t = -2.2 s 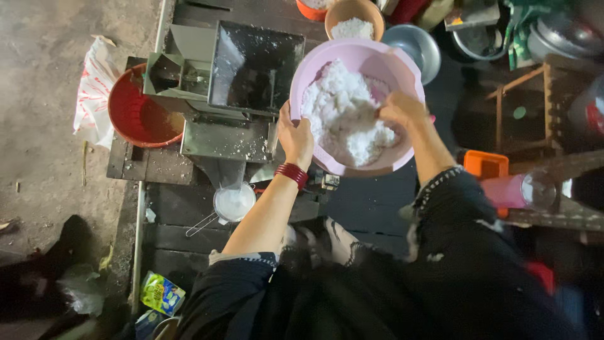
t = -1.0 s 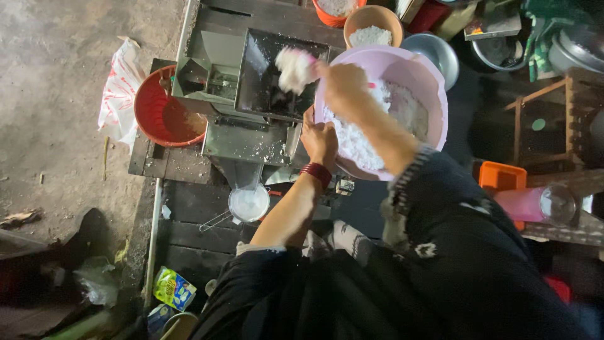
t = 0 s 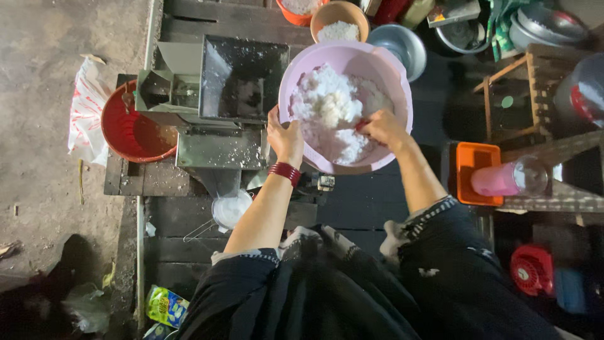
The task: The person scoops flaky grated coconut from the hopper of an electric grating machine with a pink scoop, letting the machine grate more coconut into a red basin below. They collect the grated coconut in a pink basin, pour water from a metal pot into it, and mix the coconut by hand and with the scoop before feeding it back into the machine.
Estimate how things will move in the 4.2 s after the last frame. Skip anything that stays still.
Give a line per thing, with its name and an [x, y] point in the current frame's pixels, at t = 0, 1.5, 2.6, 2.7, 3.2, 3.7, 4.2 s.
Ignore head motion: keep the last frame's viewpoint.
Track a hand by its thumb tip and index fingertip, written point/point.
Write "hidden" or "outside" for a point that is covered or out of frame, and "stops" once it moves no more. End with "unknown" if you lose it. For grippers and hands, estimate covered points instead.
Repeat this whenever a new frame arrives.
pink plastic scoop: [362, 125] [390, 88] [302, 72] [274, 75] [383, 145] [330, 118] [392, 98]
right hand: [362, 132]/[362, 131] [391, 100]/[388, 99] [308, 85]/[298, 69] [291, 95]/[275, 69] [386, 143]/[392, 143] [337, 120]/[327, 125] [394, 105]/[396, 105]

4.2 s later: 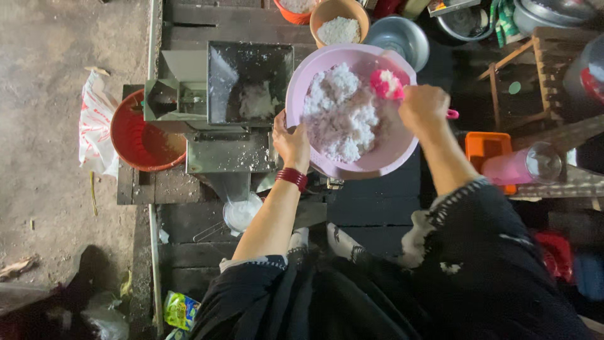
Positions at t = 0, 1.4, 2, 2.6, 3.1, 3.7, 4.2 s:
pink plastic scoop: [398, 92] [287, 58] [365, 97] [401, 102] [351, 129] [335, 74] [382, 74]
right hand: [400, 99]/[403, 99] [312, 85]/[298, 63] [383, 101]/[375, 101] [400, 105]/[409, 106] [347, 136]/[341, 136] [339, 85]/[336, 80] [390, 90]/[391, 82]

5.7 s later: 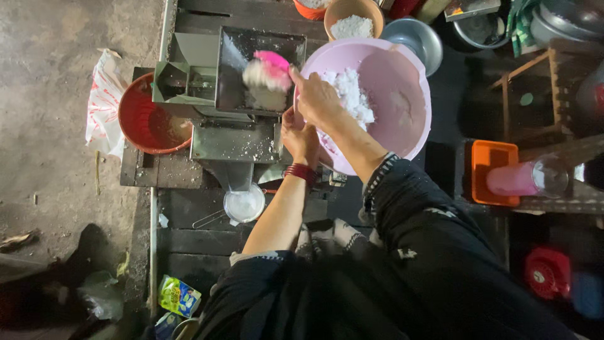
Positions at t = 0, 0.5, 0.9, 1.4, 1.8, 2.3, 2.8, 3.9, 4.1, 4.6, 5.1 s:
pink plastic basin: [363, 106] [363, 111] [365, 112] [364, 113] [363, 112] [364, 110] [363, 110] [374, 126] [338, 165] [235, 210] [145, 222]
pink plastic scoop: [287, 70] [335, 116] [329, 100] [345, 116] [366, 119] [401, 124] [356, 137] [290, 46] [300, 52] [295, 80] [298, 72]
left hand: [308, 123]/[299, 107] [302, 104]/[295, 101] [298, 107]/[297, 84] [299, 113]/[297, 86] [300, 113]/[292, 88] [300, 115]/[292, 89] [299, 113]/[291, 89] [326, 155]/[327, 153] [302, 203]/[299, 198] [224, 265]/[230, 269] [154, 268]/[157, 261]
right hand: [300, 94]/[292, 62] [359, 114]/[356, 111] [350, 93]/[351, 92] [371, 109]/[369, 110] [380, 123]/[377, 125] [417, 133]/[417, 134] [357, 142]/[356, 139] [308, 62]/[293, 44] [319, 64]/[306, 48] [301, 84]/[306, 87] [305, 78]/[306, 79]

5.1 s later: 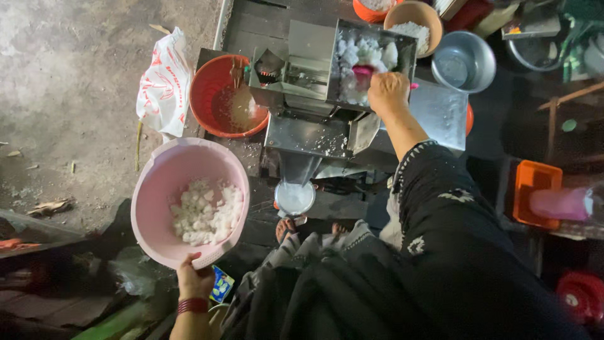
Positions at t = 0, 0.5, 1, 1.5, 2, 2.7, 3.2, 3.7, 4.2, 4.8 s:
pink plastic basin: [191, 203] [191, 196] [201, 194] [209, 189] [205, 199] [212, 190] [210, 192] [208, 196] [211, 194] [209, 202]
pink plastic scoop: [370, 73] [395, 65] [389, 91] [379, 77] [382, 95] [379, 46] [403, 58] [375, 101] [377, 74] [397, 54]
left hand: [197, 251]/[199, 243] [196, 237]/[201, 231] [204, 236]/[204, 232] [208, 232]/[211, 229] [204, 242]/[207, 238] [207, 231]/[208, 231] [209, 236]/[207, 235] [208, 239]/[210, 235] [209, 240]/[210, 237] [208, 245]/[208, 242]
right hand: [376, 80]/[376, 80] [401, 81]/[402, 71] [404, 98]/[395, 95] [389, 84]/[388, 84] [393, 98]/[399, 101] [392, 65]/[387, 55] [404, 71]/[404, 71] [386, 105]/[386, 107] [388, 86]/[385, 81] [408, 67]/[407, 68]

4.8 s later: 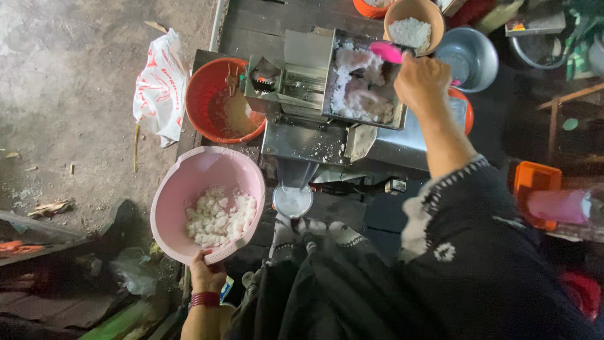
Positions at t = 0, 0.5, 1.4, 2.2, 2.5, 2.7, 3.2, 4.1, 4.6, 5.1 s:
pink plastic scoop: [396, 58] [372, 46] [370, 100] [371, 85] [362, 89] [371, 102] [370, 92] [363, 98] [365, 90] [364, 90]
left hand: [207, 248]/[208, 244] [210, 237]/[208, 238] [211, 240]/[214, 238] [208, 240]/[209, 237] [207, 242]/[209, 239] [210, 245]/[213, 239] [209, 240]/[209, 238] [215, 242]/[217, 238] [209, 247]/[212, 244] [212, 238]/[215, 235]
right hand: [407, 71]/[406, 72] [385, 65]/[381, 57] [379, 102]/[379, 107] [381, 92]/[382, 96] [372, 100]/[373, 101] [382, 107]/[384, 108] [382, 98]/[382, 99] [371, 101]/[373, 105] stops

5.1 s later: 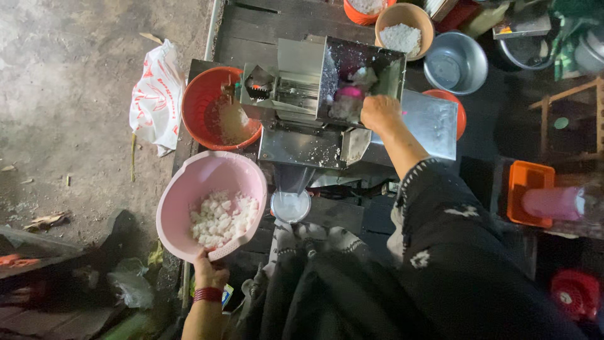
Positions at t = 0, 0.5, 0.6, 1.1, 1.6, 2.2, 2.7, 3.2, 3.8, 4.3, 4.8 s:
pink plastic basin: [211, 207] [213, 209] [211, 208] [205, 198] [198, 222] [201, 203] [246, 58] [327, 22] [361, 32] [366, 34] [370, 39]
pink plastic scoop: [358, 94] [360, 98] [372, 90] [369, 90] [359, 112] [361, 99] [371, 88] [384, 33] outside outside [364, 39]
left hand: [211, 245]/[214, 243] [211, 244]/[214, 243] [209, 246]/[211, 246] [212, 239]/[214, 235] [205, 251]/[206, 251] [201, 250]/[208, 246] [225, 133]/[223, 129] [264, 55]/[257, 27] [282, 62]/[276, 32] [291, 68]/[285, 37] [292, 76]/[290, 40]
right hand: [368, 106]/[368, 107] [368, 110]/[370, 110] [376, 99]/[380, 104] [377, 104]/[378, 99] [373, 116]/[375, 119] [374, 111]/[374, 109] [374, 100]/[374, 97] [382, 52]/[379, 43] [405, 14]/[406, 11] [391, 23]/[390, 20] [382, 49]/[373, 48]

